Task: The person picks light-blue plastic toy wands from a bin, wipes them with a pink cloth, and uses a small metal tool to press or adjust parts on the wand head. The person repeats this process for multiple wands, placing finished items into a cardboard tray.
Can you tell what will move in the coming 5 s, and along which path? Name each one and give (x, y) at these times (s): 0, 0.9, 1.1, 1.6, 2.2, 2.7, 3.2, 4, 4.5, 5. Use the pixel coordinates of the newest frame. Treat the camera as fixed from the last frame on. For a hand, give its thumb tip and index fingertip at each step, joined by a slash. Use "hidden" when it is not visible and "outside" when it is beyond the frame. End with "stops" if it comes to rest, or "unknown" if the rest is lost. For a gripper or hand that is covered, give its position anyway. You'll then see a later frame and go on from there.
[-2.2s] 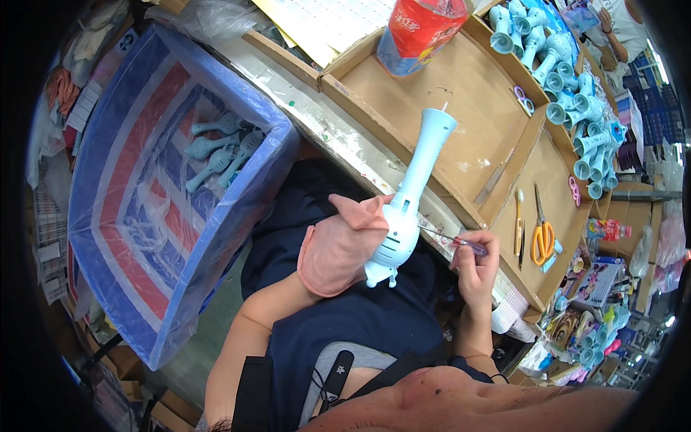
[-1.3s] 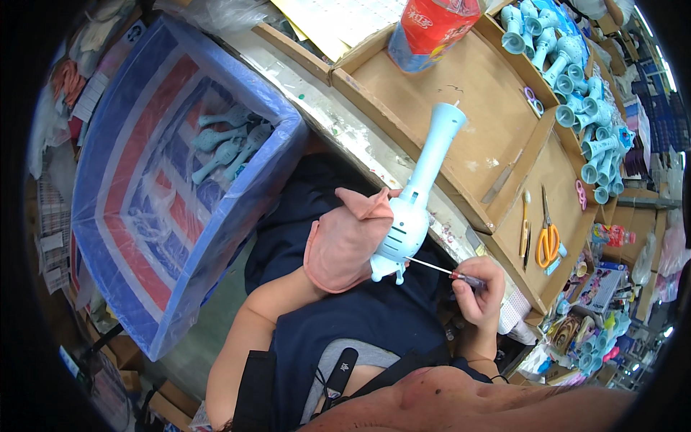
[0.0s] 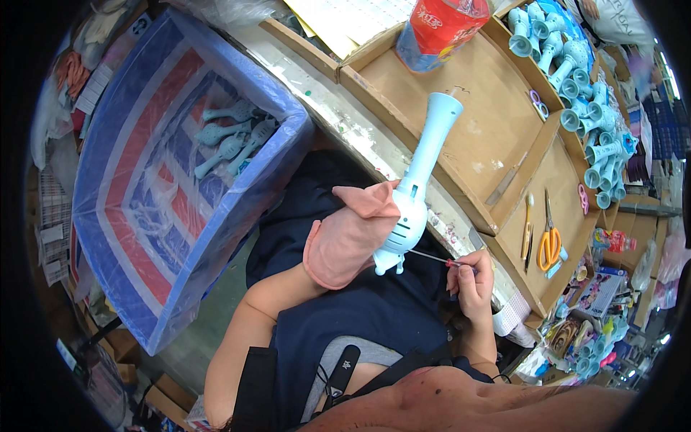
light-blue toy wand: (412, 192) (411, 191) (412, 191) (411, 191) (409, 190) (397, 191) (398, 189) (394, 186) (437, 253) (362, 208)
pink cloth: (348, 235) (348, 234) (348, 234) (346, 235) (346, 234) (343, 231) (343, 236) (341, 237) (359, 262) (315, 215)
small purple-handled screwdriver: (446, 260) (447, 260) (445, 262) (447, 261) (450, 265) (551, 213) (574, 208) stops
left hand: (399, 206)/(404, 199) (401, 221)/(402, 204) (394, 229)/(394, 212) (395, 230)/(395, 194) (393, 218)/(393, 195) (388, 225)/(391, 193) (386, 223)/(388, 195) (383, 233)/(384, 187) (400, 266)/(419, 236) (341, 175)/(392, 170)
right hand: (457, 265)/(456, 261) (460, 264)/(459, 260) (454, 267)/(459, 257) (456, 264)/(458, 263) (469, 267)/(470, 269) (541, 232)/(542, 231) (545, 248)/(547, 243) (633, 315)/(632, 324) (491, 225)/(489, 215) (388, 266)/(367, 272)

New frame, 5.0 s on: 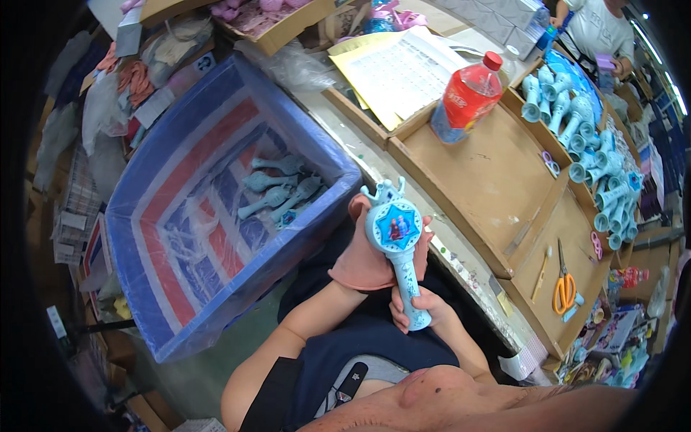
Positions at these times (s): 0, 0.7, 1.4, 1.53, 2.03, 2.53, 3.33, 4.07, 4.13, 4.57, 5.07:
light-blue toy wand: (401, 252) (409, 287) (413, 268) (413, 272) (391, 255) (371, 223) (563, 143) hidden hidden hidden hidden
pink cloth: (362, 254) (367, 264) (354, 277) (356, 279) (351, 255) (338, 238) (355, 257) (290, 197) (309, 188) (336, 196) (323, 199)
plastic bottle with red label and cap: (468, 100) (468, 100) (468, 100) (468, 100) (468, 100) (468, 100) (468, 100) (468, 100) (468, 101) (440, 130) (422, 119)
left hand: (387, 223)/(426, 222) (417, 262)/(428, 260) (387, 263)/(405, 258) (390, 262)/(399, 266) (366, 201)/(398, 199) (342, 185)/(367, 176) (367, 229)/(379, 237) (307, 169)/(309, 165) (322, 161)/(322, 154) (359, 180)/(358, 181) (359, 176)/(356, 177)
right hand: (419, 303)/(398, 310) (395, 280)/(398, 268) (401, 280)/(417, 265) (401, 280)/(417, 264) (390, 300)/(384, 297) (408, 295)/(401, 263) (579, 181)/(554, 181) (491, 102)/(519, 90) (457, 105)/(507, 89) (443, 145)/(439, 108) (430, 134)/(402, 109)

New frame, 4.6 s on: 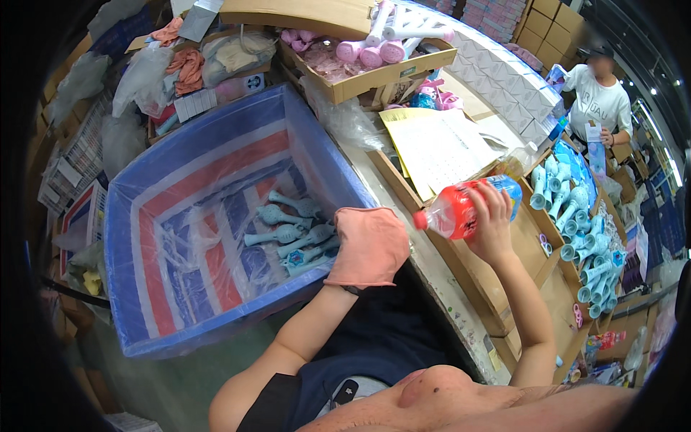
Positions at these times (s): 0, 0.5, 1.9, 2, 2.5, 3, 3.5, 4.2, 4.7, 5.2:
light-blue toy wand: hidden hidden hidden (300, 256) (327, 262) (279, 215) (364, 279) (364, 271) (365, 290) (381, 296)
pink cloth: (368, 247) (361, 248) (279, 271) (198, 252) (178, 255) (186, 253) (320, 283) (331, 282) (332, 275) (343, 288)
plastic bottle with red label and cap: (471, 208) (463, 199) (496, 191) stops
left hand: (392, 238)/(391, 239) (398, 235)/(394, 235) (289, 239)/(315, 239) (209, 230)/(227, 224) (202, 255)/(196, 232) (186, 235)/(191, 233) (316, 242)/(355, 236) (360, 248)/(380, 246) (329, 239)/(371, 237) (357, 248)/(403, 252)
right hand: (464, 220)/(471, 190) (459, 209)/(445, 186) (335, 222)/(337, 235) (301, 226)/(308, 225) (308, 281)/(302, 279) (313, 231)/(302, 206) (366, 331)/(377, 311) (362, 312)/(373, 302) (349, 334)/(358, 326) (367, 341)/(373, 339)

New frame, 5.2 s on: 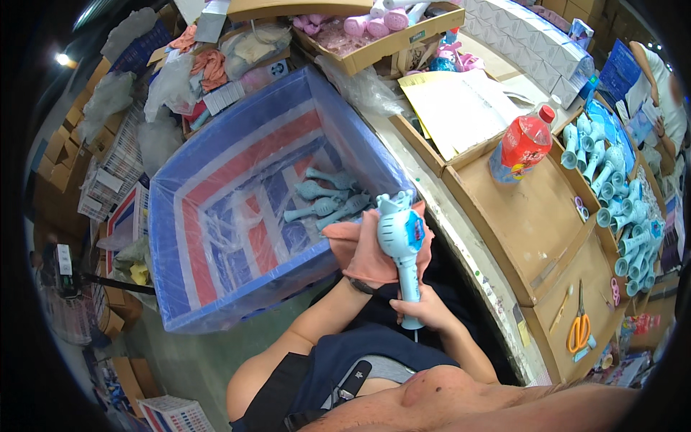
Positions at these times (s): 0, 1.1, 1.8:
light-blue toy wand: (405, 258) (420, 291) (419, 293)
pink cloth: (365, 248) (381, 238) (376, 242)
left hand: (378, 208)/(424, 211) (418, 236)/(406, 233) (411, 237)/(389, 243)
right hand: (391, 305)/(398, 303) (423, 331)/(439, 323) (426, 334)/(443, 325)

